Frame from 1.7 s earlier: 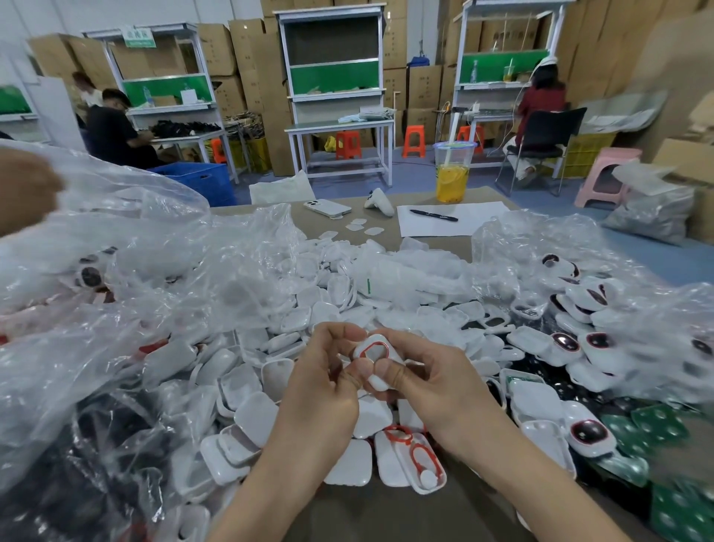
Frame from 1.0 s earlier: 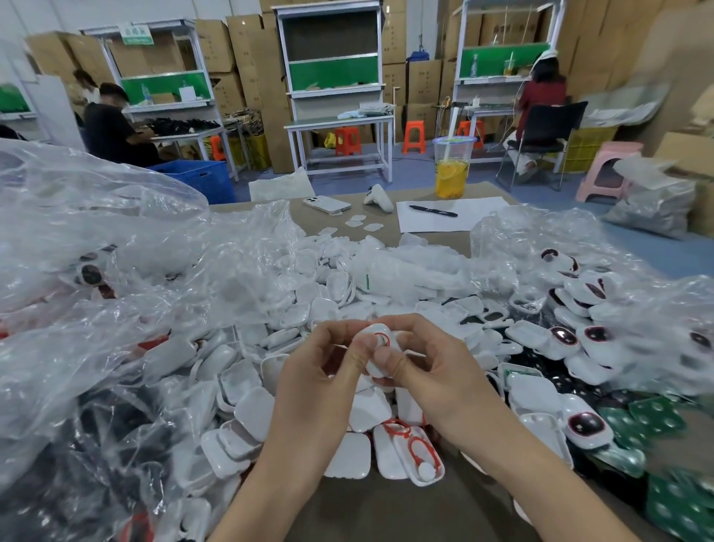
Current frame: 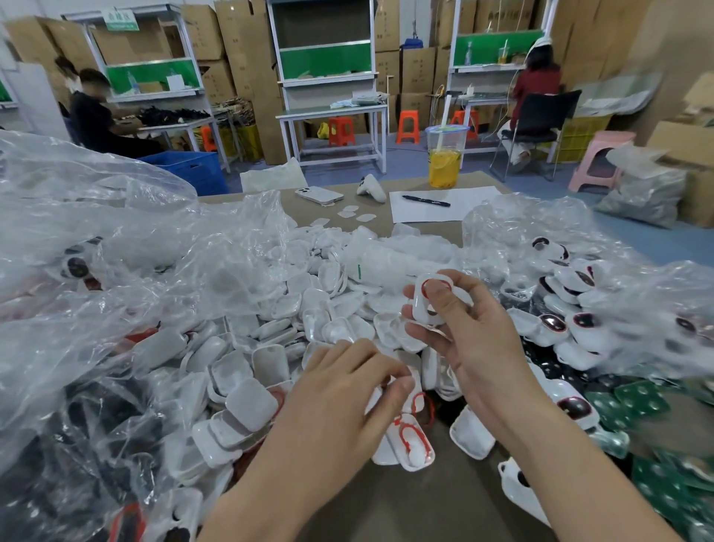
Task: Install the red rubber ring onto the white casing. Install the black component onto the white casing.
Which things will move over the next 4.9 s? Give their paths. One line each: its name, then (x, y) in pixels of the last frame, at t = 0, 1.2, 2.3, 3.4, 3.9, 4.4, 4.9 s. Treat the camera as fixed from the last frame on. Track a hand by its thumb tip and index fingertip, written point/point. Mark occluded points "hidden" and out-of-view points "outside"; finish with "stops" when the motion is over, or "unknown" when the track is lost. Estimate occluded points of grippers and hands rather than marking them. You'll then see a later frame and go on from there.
white casing with loop and holes: (432, 301) (458, 299) (414, 314) (368, 325) (358, 329) (381, 353) (478, 272)
red rubber ring: (435, 288) hidden (411, 305) (366, 315) (359, 320) (426, 290) (486, 262)
black oval component: hidden hidden (360, 330) (366, 315) (359, 320) (426, 290) (486, 262)
left hand: (407, 375)/(405, 383) (455, 412)/(450, 414) (363, 326)/(371, 309) (357, 317)/(348, 329) (356, 313)/(351, 310) (370, 326)/(390, 318) (441, 410)/(442, 399)
right hand: (435, 279)/(430, 276) (446, 271)/(435, 269) (400, 312)/(392, 289) (369, 323)/(364, 301) (362, 328)/(358, 308) (367, 336)/(379, 328) (487, 259)/(500, 261)

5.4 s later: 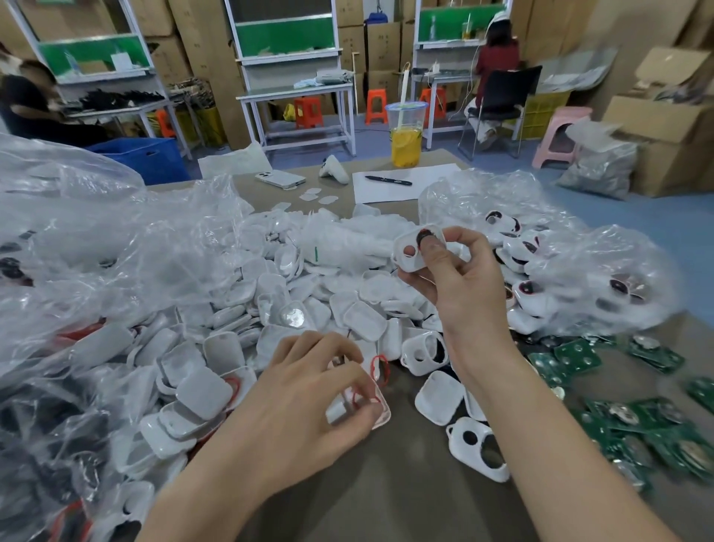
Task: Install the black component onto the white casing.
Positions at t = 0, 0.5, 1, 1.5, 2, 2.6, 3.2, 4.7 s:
white casing with loop and holes: (418, 248) (378, 276) (347, 293) (347, 298) (336, 306) (324, 310) (315, 312) (340, 476)
red rubber ring: (426, 239) (387, 271) (357, 289) (357, 295) (344, 302) (334, 306) (325, 310) (353, 471)
black oval component: (426, 239) (387, 271) (357, 289) (357, 295) (344, 302) (334, 306) (325, 310) (353, 471)
left hand: (381, 406)/(373, 405) (370, 359)/(371, 372) (297, 300)/(304, 309) (302, 308)/(296, 296) (325, 315)/(329, 309) (312, 310)/(301, 280) (306, 309)/(318, 293) (212, 352)/(231, 334)
right hand: (427, 235)/(435, 235) (384, 264)/(387, 262) (352, 280)/(354, 279) (351, 284)/(353, 282) (340, 296)/(344, 292) (331, 296)/(333, 296) (321, 303)/(325, 301) (330, 364)/(328, 365)

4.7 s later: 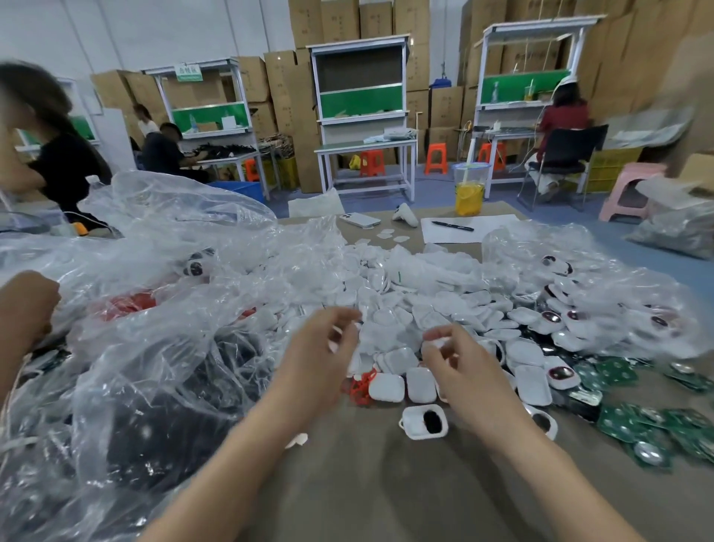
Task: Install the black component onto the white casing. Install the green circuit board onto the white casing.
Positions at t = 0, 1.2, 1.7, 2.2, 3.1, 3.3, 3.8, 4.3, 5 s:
green circuit board: hidden hidden hidden hidden hidden hidden hidden (455, 322) (413, 335)
left hand: (353, 322)/(365, 313) (302, 225)/(308, 225) (220, 244)/(240, 239) (243, 281)/(252, 274) (375, 341)/(385, 330) (374, 340)/(386, 330) (371, 337)/(384, 328) (389, 328)/(396, 315) (406, 336)/(413, 317)
right hand: (424, 340)/(421, 342) (387, 267)/(384, 253) (275, 338)/(258, 306) (350, 272)/(341, 269) (513, 326)/(498, 312) (570, 336)/(562, 326) (576, 378)/(591, 368) (461, 314)/(448, 302) (426, 318)/(411, 317)

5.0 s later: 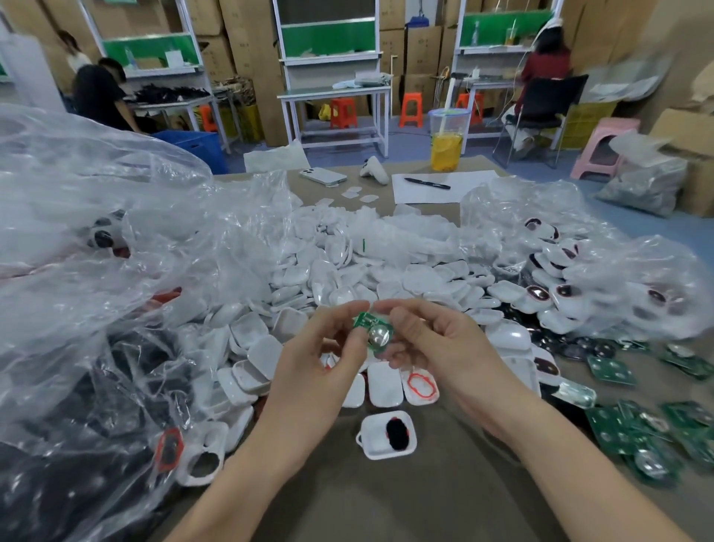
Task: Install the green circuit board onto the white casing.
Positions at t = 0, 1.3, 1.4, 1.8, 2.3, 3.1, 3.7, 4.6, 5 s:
green circuit board: (374, 331) (371, 334) (365, 332) (379, 332) (385, 331) (358, 341) (350, 346) stops
left hand: (366, 330)/(374, 308) (357, 333)/(363, 339) (357, 332)/(365, 321) (365, 335)/(378, 326) (374, 350)/(382, 331) (353, 361)/(360, 324) (335, 330)/(347, 319) (317, 314)/(331, 306) (316, 314)/(329, 306)
right hand: (390, 310)/(371, 305) (376, 346)/(375, 327) (374, 346)/(373, 335) (374, 335)/(372, 338) (394, 313)/(378, 326) (473, 283)/(456, 272) (450, 243)/(440, 217) (444, 229)/(438, 233) (445, 221)/(444, 231)

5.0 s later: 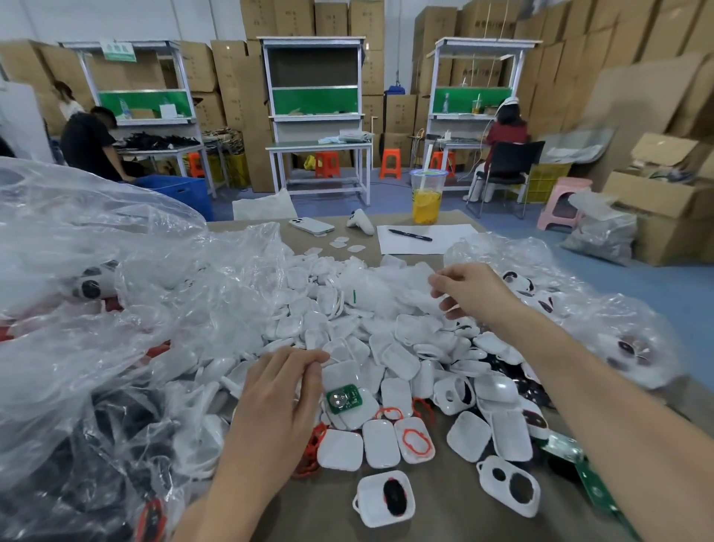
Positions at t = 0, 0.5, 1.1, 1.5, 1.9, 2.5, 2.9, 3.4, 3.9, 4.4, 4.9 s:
translucent white pad: (426, 291) (391, 353) (372, 373) (376, 395) (374, 409) (370, 385) (380, 386) (377, 382) (381, 393) (388, 481) (392, 491)
left hand: (313, 368)/(325, 359) (332, 364)/(338, 344) (356, 373)/(361, 393) (364, 387)/(371, 405) (364, 388)/(379, 380) (361, 386)/(365, 363) (382, 404)/(367, 387) (370, 399)/(361, 398) (380, 413)/(372, 406) (387, 493)/(379, 496) (393, 503)/(381, 507)
right hand: (431, 276)/(431, 285) (399, 345)/(392, 348) (386, 373)/(380, 389) (380, 388)/(369, 391) (370, 394)/(371, 407) (382, 381)/(378, 395) (387, 367)/(391, 394) (384, 369)/(392, 399) (380, 383)/(392, 411) (412, 452)/(406, 446) (410, 519)/(396, 468)

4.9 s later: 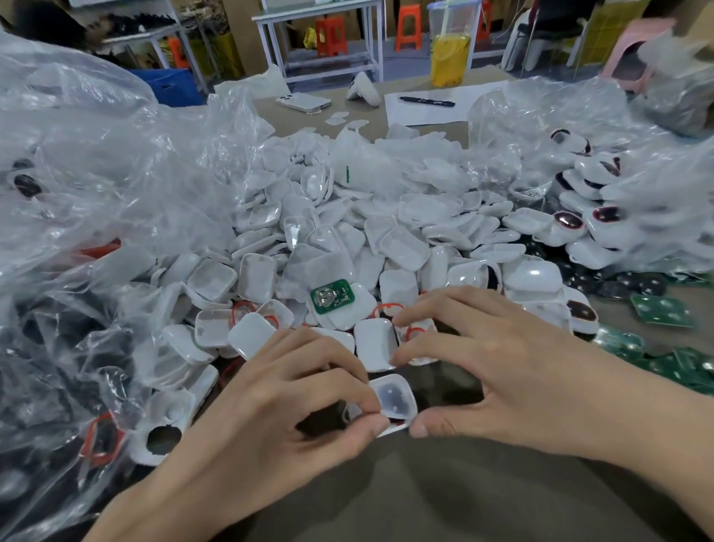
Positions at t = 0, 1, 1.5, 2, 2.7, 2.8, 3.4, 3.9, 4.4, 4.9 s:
left hand: (387, 413)/(373, 416) (374, 394)/(363, 411) (373, 394)/(354, 428) (370, 395)/(348, 425) (318, 327)/(323, 336) (314, 320)/(316, 313) (307, 316)/(310, 308) (311, 319)/(314, 310) (332, 319)/(327, 306) (336, 321)/(337, 304)
right hand: (407, 430)/(394, 371) (401, 438)/(399, 420) (401, 439)/(405, 428) (402, 437)/(409, 425) (402, 439)/(405, 416) (404, 440)/(398, 411) (377, 450)/(364, 418) (373, 431)/(371, 424) (370, 440)/(356, 410) (402, 313)/(381, 313)

